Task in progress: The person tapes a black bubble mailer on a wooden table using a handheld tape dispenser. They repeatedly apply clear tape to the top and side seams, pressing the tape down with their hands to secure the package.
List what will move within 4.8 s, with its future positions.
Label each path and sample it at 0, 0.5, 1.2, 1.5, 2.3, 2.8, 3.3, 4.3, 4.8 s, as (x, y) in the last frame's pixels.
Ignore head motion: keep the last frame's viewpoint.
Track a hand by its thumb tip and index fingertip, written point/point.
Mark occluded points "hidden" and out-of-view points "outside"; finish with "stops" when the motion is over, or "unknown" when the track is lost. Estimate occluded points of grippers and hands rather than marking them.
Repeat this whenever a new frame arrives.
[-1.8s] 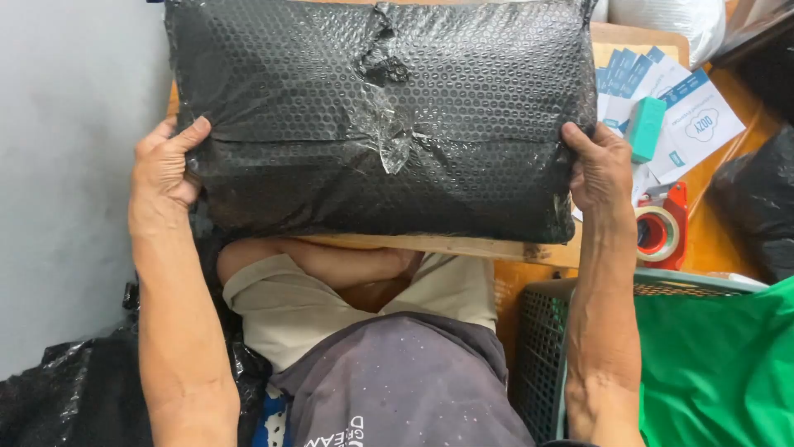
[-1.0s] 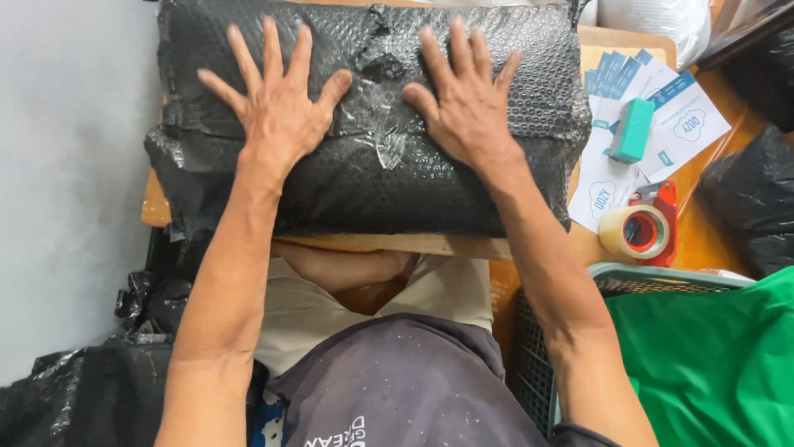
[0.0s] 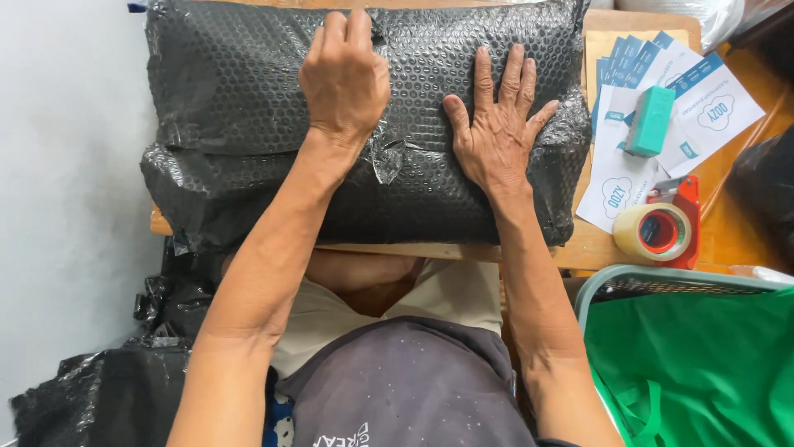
left hand: (356, 58)/(360, 35) (384, 97)/(383, 57) (364, 90)/(348, 93) (361, 92)/(343, 93) (370, 98)/(365, 67) (373, 101)/(370, 69) (374, 99)/(372, 64) (376, 98)/(377, 59) (375, 98)/(378, 54)
right hand: (448, 99)/(482, 50) (448, 100)/(483, 51) (392, 46)/(417, 69) (353, 57)/(365, 63) (385, 53)/(386, 57) (382, 52)/(377, 47) (374, 57)/(356, 19) (399, 89)/(415, 38) (433, 95)/(468, 44)

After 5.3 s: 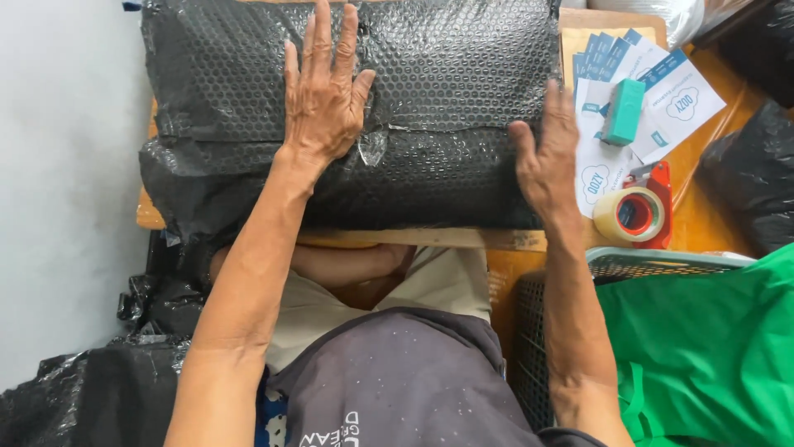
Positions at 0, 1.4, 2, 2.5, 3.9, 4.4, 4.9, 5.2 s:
black bubble wrap package: (354, 114) (357, 121) (355, 124) (356, 119) (349, 133) stops
red tape dispenser with clear tape roll: (636, 211) (636, 211) (636, 211) (636, 211) (638, 216) (469, 257) (435, 275) (419, 281)
left hand: (373, 69)/(350, 13) (362, 155)/(313, 75) (367, 146)/(311, 75) (354, 169)/(309, 76) (366, 226)/(359, 170) (371, 217)/(419, 203) (400, 245)/(388, 215) (383, 246)/(367, 212)
right hand: (517, 120)/(555, 78) (377, 135)/(416, 109) (382, 162)/(409, 113) (389, 166)/(411, 112) (651, 225)/(672, 214) (488, 270)/(490, 243) (448, 288)/(442, 257) (436, 303)/(411, 273)

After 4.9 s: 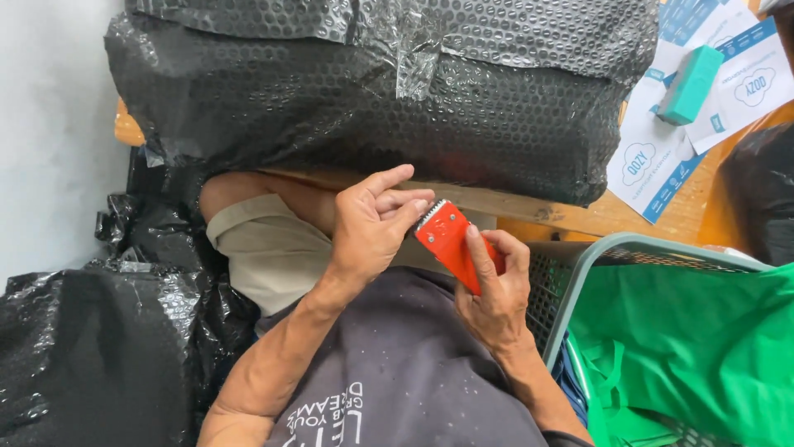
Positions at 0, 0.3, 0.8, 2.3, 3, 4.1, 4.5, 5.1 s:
red tape dispenser with clear tape roll: (457, 243) (437, 247) (435, 261) (437, 260) (496, 251) (717, 197) stops
piece of clear tape: hidden hidden hidden hidden hidden (592, 214) (589, 219) (729, 201)
left hand: (424, 205)/(413, 168) (403, 203)/(389, 161) (397, 210)/(391, 173) (409, 234)/(429, 206) (502, 351)/(530, 332) (506, 212)/(524, 164) (517, 231)/(531, 176) (612, 108)/(638, 42)
right hand: (467, 259)/(471, 226) (451, 273)/(431, 239) (443, 298)/(438, 255) (436, 291)/(419, 240) (484, 289)/(495, 241) (668, 193)/(675, 182) (577, 227)/(577, 235) (749, 201)/(740, 213)

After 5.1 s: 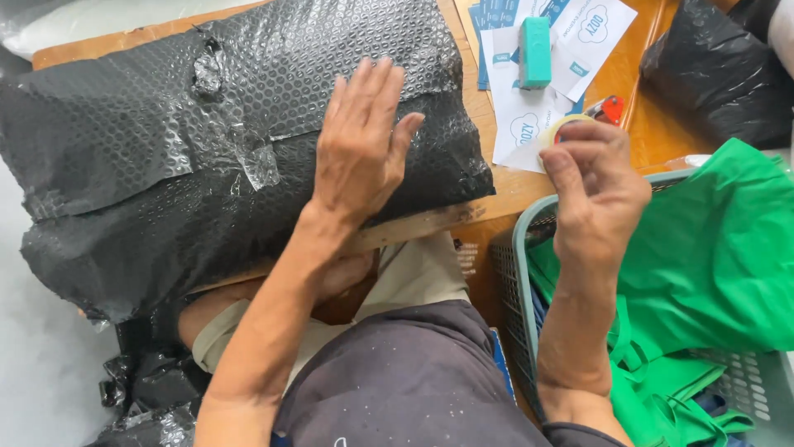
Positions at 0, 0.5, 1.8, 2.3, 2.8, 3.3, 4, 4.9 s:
black bubble wrap package: (242, 151) (242, 151) (259, 145) (257, 144) stops
piece of clear tape: (527, 155) (457, 96) (437, 112) (433, 104) stops
left hand: (421, 121)/(398, 71) (445, 145)/(434, 88) (439, 143)/(433, 98) (437, 145)/(437, 94) (434, 149)/(428, 92) (434, 148)/(423, 88) (433, 146)/(426, 85) (438, 149)/(430, 94)
right hand: (549, 146)/(552, 158) (471, 85)/(479, 92) (430, 100)/(467, 60) (429, 93)/(446, 47) (422, 85)/(446, 41) (434, 92)/(454, 55) (431, 113)/(453, 61) (446, 69)/(448, 67)

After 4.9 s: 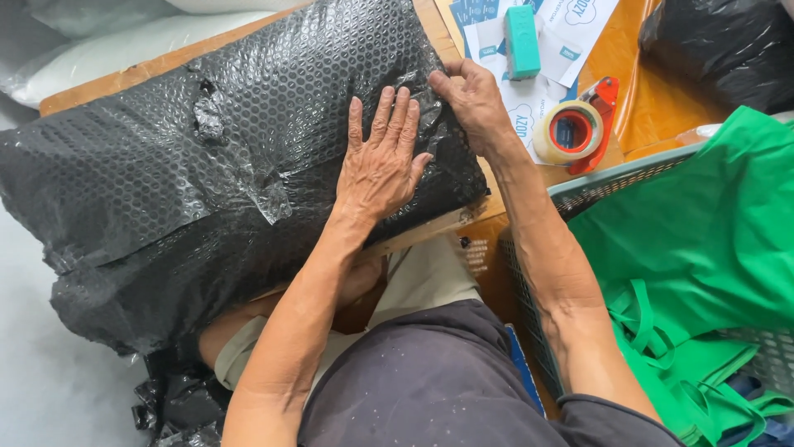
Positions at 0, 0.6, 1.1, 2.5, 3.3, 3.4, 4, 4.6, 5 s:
black bubble wrap package: (248, 164) (239, 177) (234, 181) (234, 169) (264, 158) (266, 161) (258, 182) stops
red tape dispenser with clear tape roll: (577, 128) (577, 128) (577, 128) (577, 128) (577, 128) (577, 128) (581, 129) (444, 244) (373, 295)
left hand: (431, 155)/(416, 101) (440, 176)/(408, 160) (86, 254)/(46, 260) (50, 250)/(107, 237) (119, 227)/(90, 226) (120, 224)/(94, 224) (61, 296)/(72, 299) (333, 255)/(384, 228) (337, 274)/(337, 255)
right hand: (429, 75)/(432, 72) (415, 128)/(426, 80) (422, 126)/(424, 106) (317, 143)/(317, 85) (323, 137)/(325, 80) (326, 135)/(328, 78) (577, 131)/(608, 123) (463, 246)/(470, 229) (406, 297)/(381, 287)

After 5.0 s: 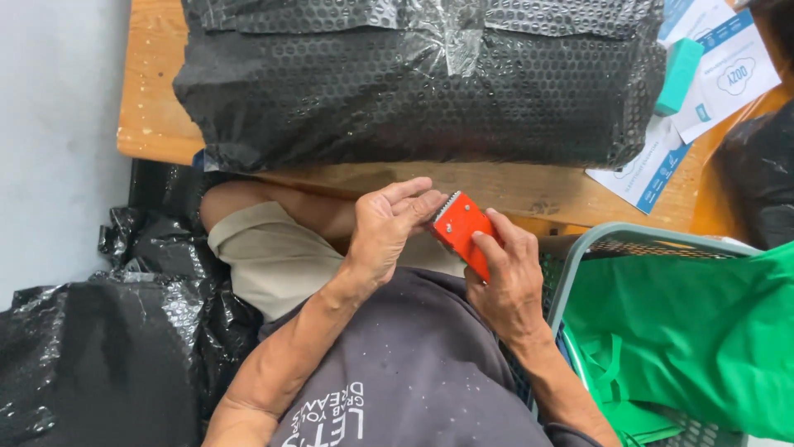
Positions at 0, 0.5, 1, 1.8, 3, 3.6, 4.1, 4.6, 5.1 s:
red tape dispenser with clear tape roll: (469, 232) (436, 244) (430, 249) (422, 245) (472, 223) (430, 246) (720, 183) (687, 171) (660, 184)
piece of clear tape: hidden hidden hidden hidden hidden hidden (503, 169) (464, 168) (394, 166)
left hand: (440, 195)/(431, 178) (403, 197)/(388, 172) (391, 194)/(379, 169) (393, 203)/(381, 176) (447, 213)/(470, 190) (516, 292)/(497, 251) (450, 174)/(454, 127) (398, 173)/(420, 131) (322, 195)/(350, 132)
right hand: (480, 250)/(476, 229) (452, 265)/(430, 233) (444, 270)/(423, 242) (436, 266)/(414, 235) (471, 250)/(447, 205) (425, 248)/(444, 231) (699, 197)/(765, 156) (679, 148)/(736, 140) (405, 169)/(412, 133)

